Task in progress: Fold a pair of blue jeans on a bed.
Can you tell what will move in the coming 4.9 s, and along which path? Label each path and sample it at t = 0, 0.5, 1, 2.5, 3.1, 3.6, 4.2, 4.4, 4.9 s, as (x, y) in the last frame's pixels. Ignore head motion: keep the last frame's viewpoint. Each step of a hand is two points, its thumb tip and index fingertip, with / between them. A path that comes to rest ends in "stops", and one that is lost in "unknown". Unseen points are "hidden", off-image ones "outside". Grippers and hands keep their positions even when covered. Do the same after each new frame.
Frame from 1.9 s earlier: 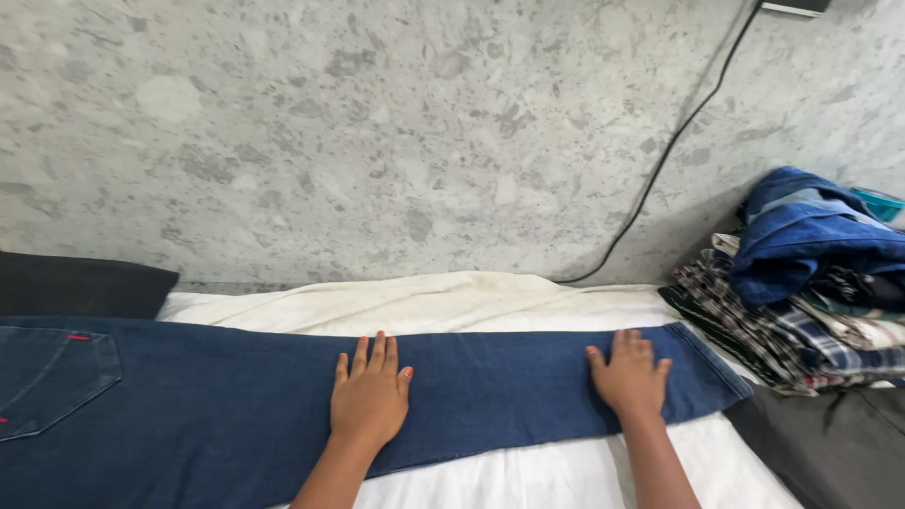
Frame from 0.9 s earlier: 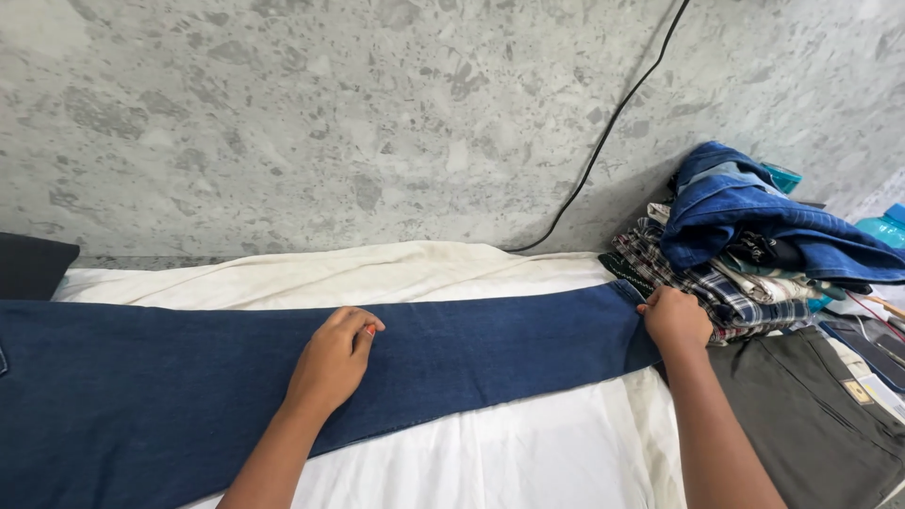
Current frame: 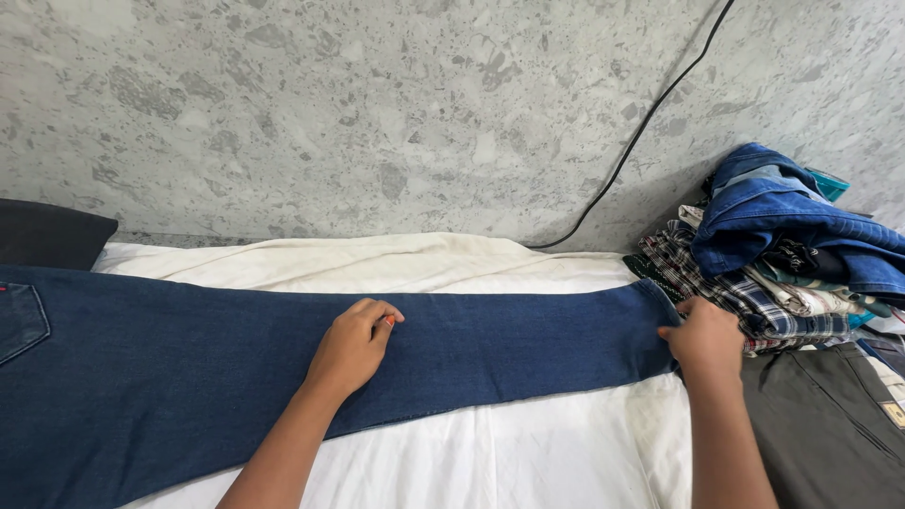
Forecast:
dark blue jeans: (276, 370) (282, 369) (276, 368) (269, 364) (261, 359) stops
left hand: (388, 319)/(397, 320) (326, 272)/(368, 294) (359, 332)/(374, 291) (293, 340)/(299, 313) (462, 344)/(451, 308) (457, 344)/(448, 311) (456, 345)/(447, 311) (456, 346)/(447, 311) (447, 338)/(434, 303)
right hand: (664, 336)/(684, 310) (330, 368)/(341, 329) (511, 390)/(517, 335) (444, 331)/(460, 297) (504, 325)/(502, 320) (534, 299)/(538, 278) (507, 324)/(510, 326) (517, 315)/(514, 324) (507, 329)/(521, 300)

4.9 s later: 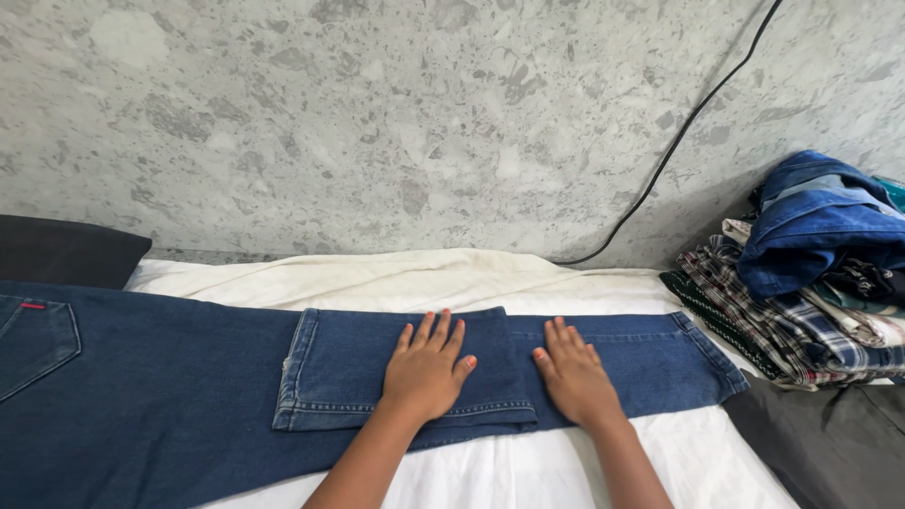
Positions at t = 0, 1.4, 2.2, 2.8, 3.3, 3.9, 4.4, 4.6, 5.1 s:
dark blue jeans: (300, 382) (300, 382) (300, 382) (300, 382) (300, 382) (274, 378) stops
left hand: (475, 360)/(461, 324) (374, 356)/(379, 333) (388, 361)/(381, 327) (370, 356)/(359, 323) (395, 358)/(382, 321) (346, 344)/(320, 316) (308, 321)/(287, 306) (291, 334)/(275, 323) (275, 340)/(259, 343)
right hand: (536, 351)/(550, 320) (547, 352)/(556, 330) (556, 341)/(576, 315) (611, 330)/(650, 319) (413, 348)/(435, 303) (436, 342)/(464, 308) (445, 345)/(464, 313) (438, 362)/(460, 322) (436, 369)/(470, 325)

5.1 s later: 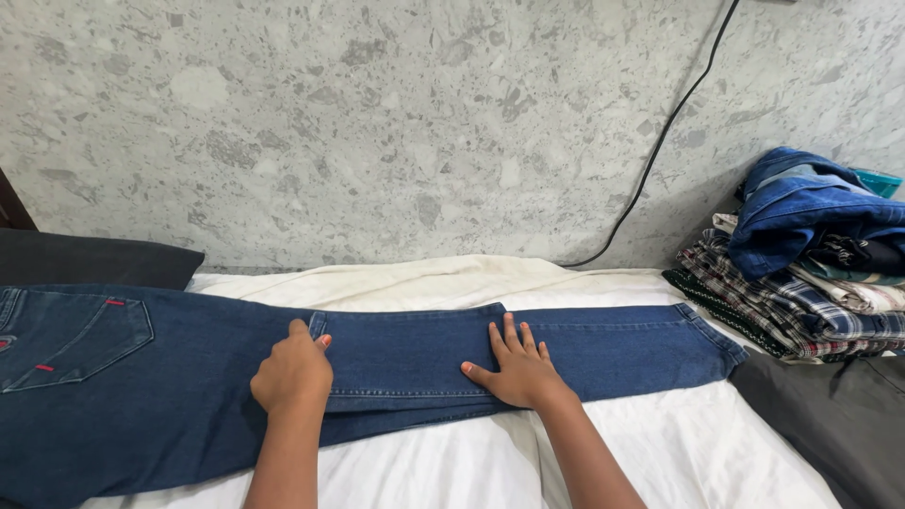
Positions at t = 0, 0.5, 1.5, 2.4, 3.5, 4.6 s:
left hand: (319, 341)/(304, 345) (415, 345)/(390, 306) (416, 346)/(391, 325) (427, 353)/(410, 328) (419, 358)/(400, 331) (331, 330)/(325, 312)
right hand: (463, 367)/(492, 328) (455, 390)/(500, 319) (467, 352)/(498, 318) (473, 353)/(504, 319) (475, 358)/(506, 324) (486, 338)/(506, 314)

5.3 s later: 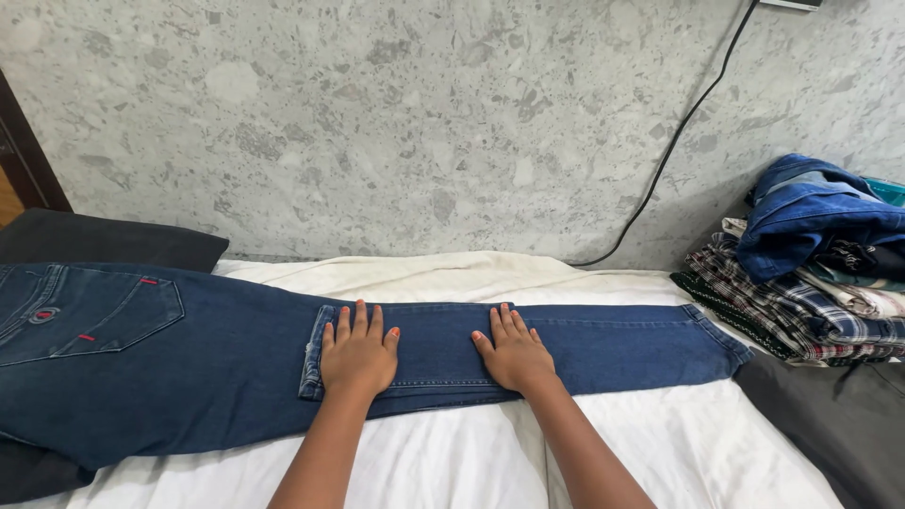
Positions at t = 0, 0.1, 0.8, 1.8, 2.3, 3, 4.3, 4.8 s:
left hand: (396, 329)/(379, 306) (391, 330)/(371, 307) (438, 338)/(426, 314) (388, 335)/(367, 312) (388, 336)/(367, 313) (545, 355)/(532, 324) stops
right hand: (476, 332)/(496, 308) (483, 333)/(502, 311) (442, 345)/(450, 318) (513, 335)/(528, 316) (537, 336)/(548, 313) (616, 336)/(637, 314) (615, 326)/(643, 305) (557, 322)/(575, 298)

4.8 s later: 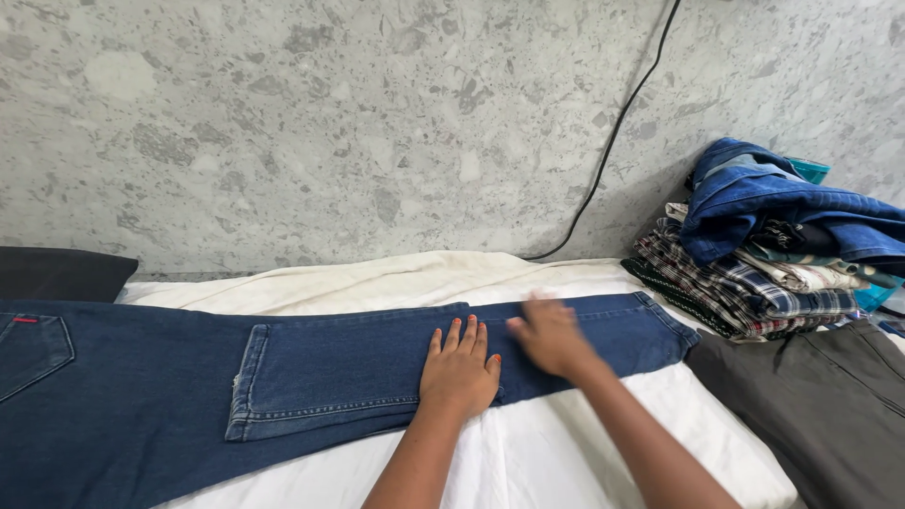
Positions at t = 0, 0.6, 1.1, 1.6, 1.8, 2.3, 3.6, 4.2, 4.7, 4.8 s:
left hand: (496, 357)/(481, 325) (488, 354)/(480, 324) (492, 350)/(478, 322) (391, 348)/(370, 315) (338, 347)/(319, 317) (379, 340)/(360, 309) (359, 341)/(340, 320) (363, 340)/(340, 314) (350, 339)/(322, 317) (349, 340)/(322, 317)
right hand: (512, 321)/(529, 294) (542, 322)/(551, 298) (579, 312)/(607, 288) (405, 333)/(424, 302) (402, 337)/(422, 305) (398, 340)/(420, 306) (415, 333)/(448, 306) (430, 332)/(456, 300) (444, 328)/(464, 301) (444, 330)/(464, 302)

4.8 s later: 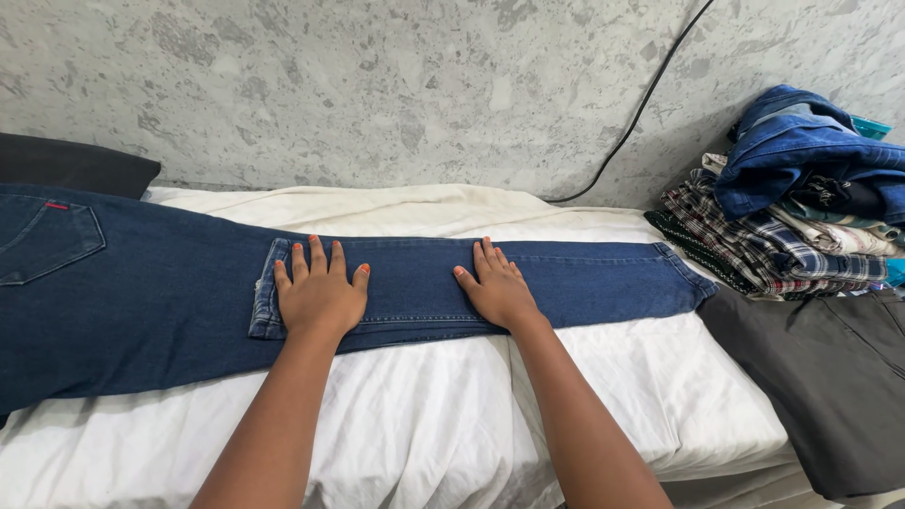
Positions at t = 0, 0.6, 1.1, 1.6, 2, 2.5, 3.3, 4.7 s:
left hand: (363, 268)/(336, 243) (364, 267)/(334, 242) (361, 267)/(326, 244) (359, 268)/(324, 245) (359, 270)/(323, 246) (359, 270)/(325, 248) (399, 278)/(385, 252) (377, 275)/(364, 249)
right hand: (457, 267)/(478, 243) (459, 269)/(483, 244) (478, 264)/(498, 243) (501, 259)/(512, 243) (536, 267)/(564, 243) (606, 263)/(620, 246) (404, 274)/(422, 242) (402, 284)/(427, 254)

